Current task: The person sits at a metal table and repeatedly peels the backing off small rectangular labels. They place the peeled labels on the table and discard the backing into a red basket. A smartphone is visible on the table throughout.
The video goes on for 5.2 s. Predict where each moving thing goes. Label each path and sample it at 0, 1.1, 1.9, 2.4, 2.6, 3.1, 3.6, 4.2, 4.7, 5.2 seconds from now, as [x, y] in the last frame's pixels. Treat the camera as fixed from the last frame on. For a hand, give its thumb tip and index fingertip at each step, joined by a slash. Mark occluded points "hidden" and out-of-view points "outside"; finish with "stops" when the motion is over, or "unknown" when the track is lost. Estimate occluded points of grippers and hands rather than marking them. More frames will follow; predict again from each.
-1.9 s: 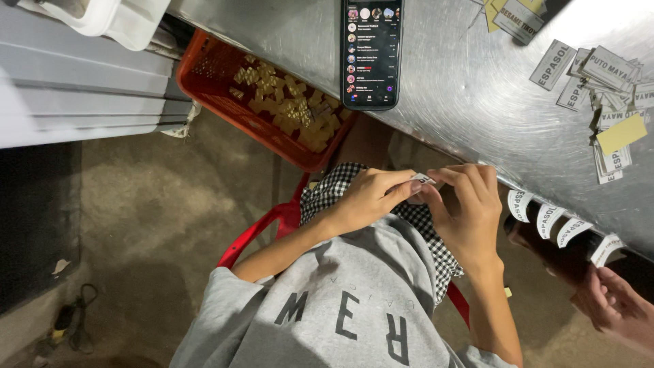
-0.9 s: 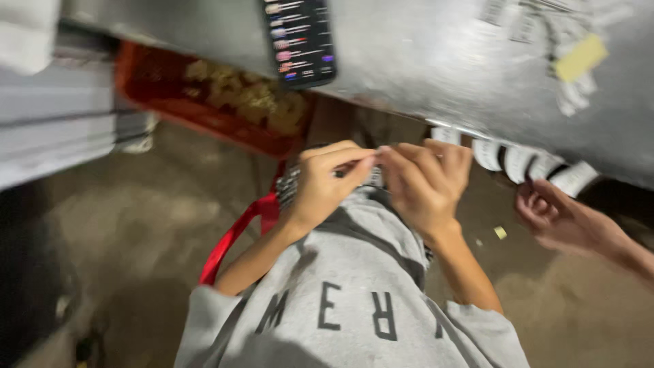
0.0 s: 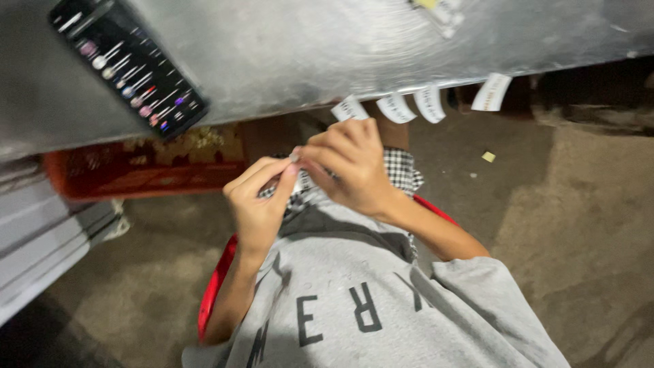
white ESPASOL label: [299, 172] [285, 184] [288, 183] [291, 184] [291, 186] [307, 201] [407, 156] [506, 112] [515, 109] [515, 109]
yellow backing paper: hidden hidden hidden hidden hidden hidden hidden [318, 93] [267, 21] hidden
yellow-backed label: [426, 3] [426, 3] [426, 3] [426, 3] [426, 3] [426, 3] [426, 3] [426, 3] [426, 3] outside
left hand: [294, 165]/[291, 161] [291, 172]/[290, 163] [294, 174]/[292, 163] [295, 175]/[292, 164] [296, 176]/[294, 166] [310, 185]/[312, 175] [386, 209]/[385, 202] [304, 79]/[300, 82] outside/[244, 6] [361, 9]/outside
right hand: [308, 164]/[302, 151] [304, 166]/[296, 158] [306, 170]/[296, 162] [308, 170]/[295, 162] [310, 173]/[300, 165] [325, 183]/[328, 174] [392, 208]/[395, 202] [515, 111]/[520, 108] [505, 76]/[517, 60] [408, 12]/outside

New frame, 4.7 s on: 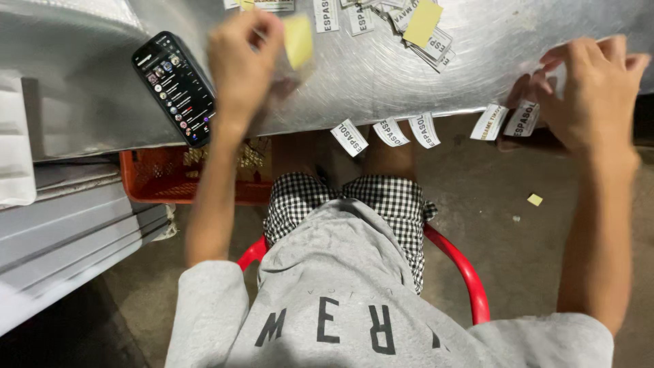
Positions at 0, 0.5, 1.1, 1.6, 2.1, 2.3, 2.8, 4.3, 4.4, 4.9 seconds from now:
yellow backing paper: [297, 41] hidden hidden hidden hidden [265, 191] hidden hidden hidden hidden
yellow-backed label: [422, 22] [437, 8] outside hidden hidden hidden hidden hidden hidden hidden
small stack of ESPASOL labels: hidden hidden hidden [451, 24] [466, 24] [478, 8] [334, 171] [349, 161] [351, 158] [347, 172]
left hand: [277, 24]/[278, 29] [382, 28]/outside [395, 30]/outside unknown
right hand: [537, 90]/[549, 74] [430, 30]/[456, 2] outside [449, 45]/[474, 25] [480, 27]/[494, 19] [495, 10]/outside [356, 161]/[346, 152] [373, 144]/[396, 122] [382, 143]/[405, 129] [362, 164]/[364, 149]

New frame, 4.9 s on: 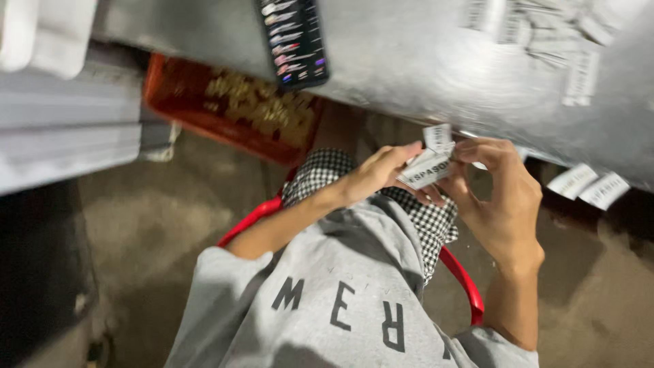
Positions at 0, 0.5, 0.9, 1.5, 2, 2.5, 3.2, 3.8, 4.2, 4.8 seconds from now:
small stack of ESPASOL labels: [426, 169] [410, 176] [410, 175] [413, 175] [417, 175] [452, 129] [480, 52] [474, 72] [478, 79] [478, 110]
left hand: [412, 148]/[441, 169] [407, 153]/[424, 183] [409, 177]/[420, 171] [418, 178]/[425, 166] [420, 179]/[427, 166] [441, 126]/[449, 117] [471, 60]/[471, 49] [485, 77]/[497, 36] [476, 79]/[490, 66] [471, 110]/[486, 95]
right hand: [450, 166]/[467, 151] [395, 197]/[415, 179] [402, 201]/[417, 154] [429, 173]/[441, 160] [434, 174]/[442, 159] [468, 132]/[485, 116] [492, 61]/[510, 51] [494, 75]/[500, 75] [503, 77]/[513, 78] [496, 102]/[509, 96]

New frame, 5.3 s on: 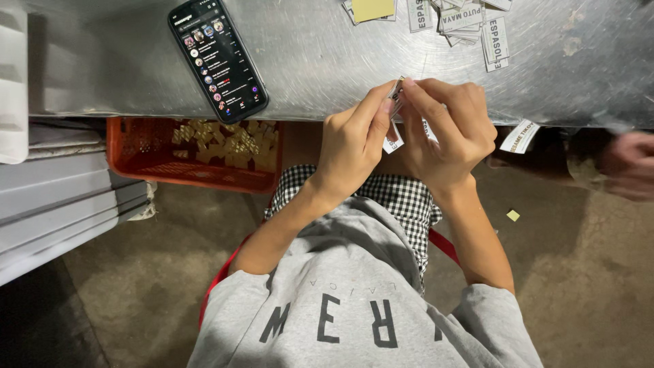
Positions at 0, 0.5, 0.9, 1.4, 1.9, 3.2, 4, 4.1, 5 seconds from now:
small stack of ESPASOL labels: [394, 97] [399, 102] [401, 99] [399, 99] [380, 95] [377, 94] [387, 106] [381, 107] [289, 113]
white ESPASOL label: hidden hidden hidden hidden hidden [511, 174] [538, 128] stops
yellow backing paper: hidden hidden hidden hidden hidden [405, 122] [413, 137] [405, 136] hidden
left hand: [390, 101]/[399, 80] [392, 104]/[402, 83] [396, 106]/[406, 83] [393, 107]/[404, 86] [373, 104]/[382, 76] [397, 105]/[388, 70] [403, 119]/[391, 77] [393, 117]/[382, 77] [296, 116]/[290, 96]
right hand: [407, 97]/[408, 81] [409, 98]/[415, 81] [411, 102]/[414, 84] [407, 98]/[416, 85] [432, 112]/[450, 101] [531, 179]/[540, 170] [445, 145]/[462, 121] [410, 132]/[424, 108] [316, 112]/[315, 103]

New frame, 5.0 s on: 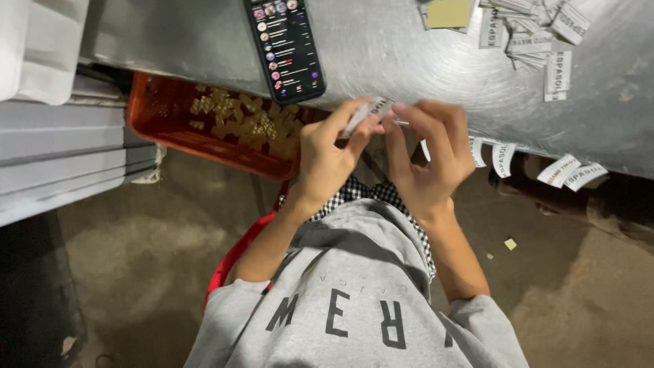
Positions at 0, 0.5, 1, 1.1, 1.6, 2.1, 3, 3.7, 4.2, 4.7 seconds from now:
small stack of ESPASOL labels: [368, 116] [381, 133] [382, 136] [382, 137] [383, 139] [389, 136] [368, 112] [431, 166] [336, 175] [407, 219]
white ESPASOL label: hidden hidden hidden hidden hidden hidden hidden hidden [515, 230] [452, 250]
yellow backing paper: hidden hidden hidden hidden hidden hidden [415, 163] [453, 191] [481, 212] [429, 237]
left hand: [371, 119]/[371, 99] [392, 134]/[396, 113] [394, 130]/[398, 111] [394, 131]/[398, 111] [393, 133]/[398, 113] [395, 135]/[403, 111] [393, 127]/[391, 92] [435, 181]/[446, 135] [348, 186]/[349, 165] [414, 234]/[421, 216]
right hand: [396, 120]/[404, 112] [407, 116]/[415, 111] [407, 124]/[412, 115] [405, 123]/[410, 114] [404, 126]/[406, 113] [409, 127]/[417, 118] [431, 174]/[444, 169] [434, 207]/[439, 198] [500, 249]/[507, 237] [449, 257]/[456, 245]

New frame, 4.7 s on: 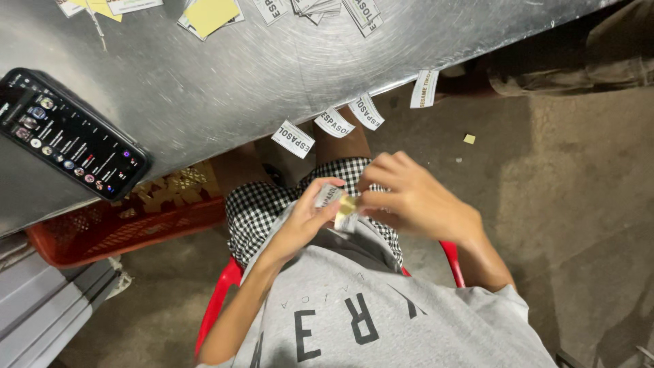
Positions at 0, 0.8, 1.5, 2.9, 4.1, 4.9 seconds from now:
small stack of ESPASOL labels: [328, 197] [327, 178] [325, 154] [336, 146] [345, 164] [447, 82]
white ESPASOL label: [347, 220] [460, 92] [476, 66] stops
left hand: [340, 208]/[341, 185] [196, 177]/[175, 179] [314, 148]/[332, 145] [329, 148]/[329, 134] [338, 164]/[337, 157] [190, 196]/[180, 205]
right hand: [363, 220]/[359, 207] [481, 88]/[483, 83] [490, 6]/[509, 3] [342, 142]/[339, 131] [359, 170]/[348, 164] [469, 72]/[472, 70]

